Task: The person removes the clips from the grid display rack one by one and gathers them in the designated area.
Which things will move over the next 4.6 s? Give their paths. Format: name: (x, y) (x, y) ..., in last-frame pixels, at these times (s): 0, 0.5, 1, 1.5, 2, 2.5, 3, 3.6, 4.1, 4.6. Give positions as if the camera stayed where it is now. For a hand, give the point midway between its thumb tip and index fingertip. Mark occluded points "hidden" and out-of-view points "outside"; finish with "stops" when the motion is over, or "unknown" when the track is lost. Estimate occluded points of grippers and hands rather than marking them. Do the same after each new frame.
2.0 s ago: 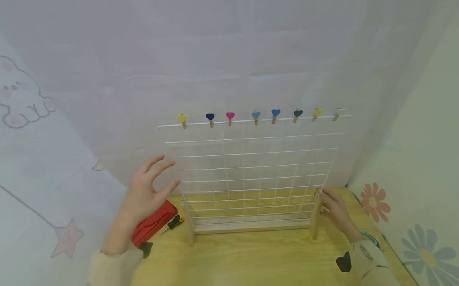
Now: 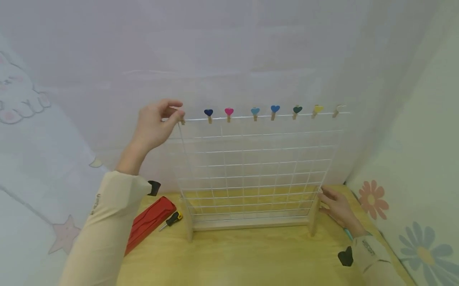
yellow heart clip: (182, 117) (182, 117) (181, 118) (165, 103) (147, 143) (166, 191) (178, 213) (184, 237) (186, 245) (188, 248)
left hand: (178, 110) (177, 110) (175, 110) (159, 97) (143, 139) (163, 186) (172, 208) (179, 231) (180, 240) (182, 243)

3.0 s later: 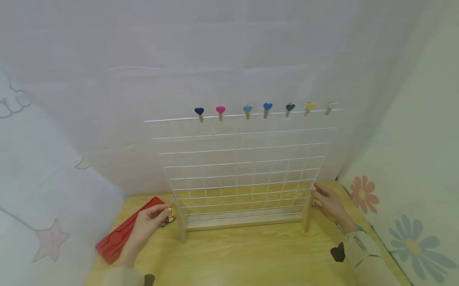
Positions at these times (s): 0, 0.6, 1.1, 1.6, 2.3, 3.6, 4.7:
yellow heart clip: (170, 214) (178, 238) (180, 246) stops
left hand: (165, 209) (172, 232) (174, 241) (176, 244) (176, 244) (162, 226) (171, 148)

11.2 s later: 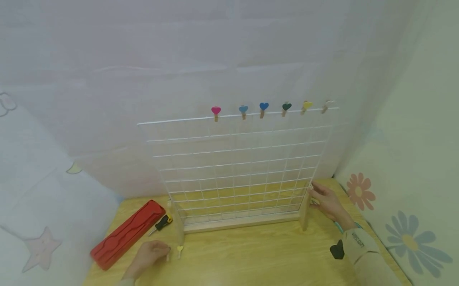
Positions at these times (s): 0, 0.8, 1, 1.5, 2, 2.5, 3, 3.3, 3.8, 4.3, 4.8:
left hand: (163, 248) (166, 249) (167, 249) (167, 249) (158, 238) (161, 225) (179, 204) (189, 190) (201, 168) (205, 148) (208, 126)

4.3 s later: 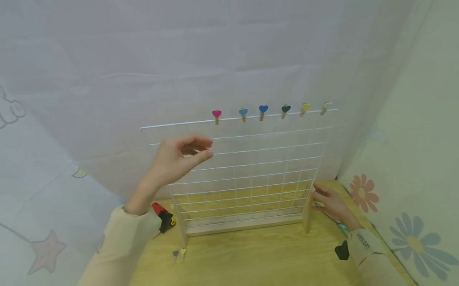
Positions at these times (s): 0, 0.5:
left hand: (206, 150) (209, 128)

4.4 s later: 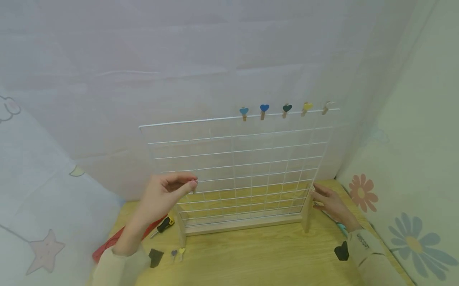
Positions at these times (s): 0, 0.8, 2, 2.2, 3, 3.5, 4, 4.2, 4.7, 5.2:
pink heart clip: (195, 184) (190, 218) (171, 247) (167, 251) stops
left hand: (191, 183) (186, 216) (166, 240) (162, 245) (162, 253) (162, 252) (162, 251) (162, 251) (159, 249) (155, 241)

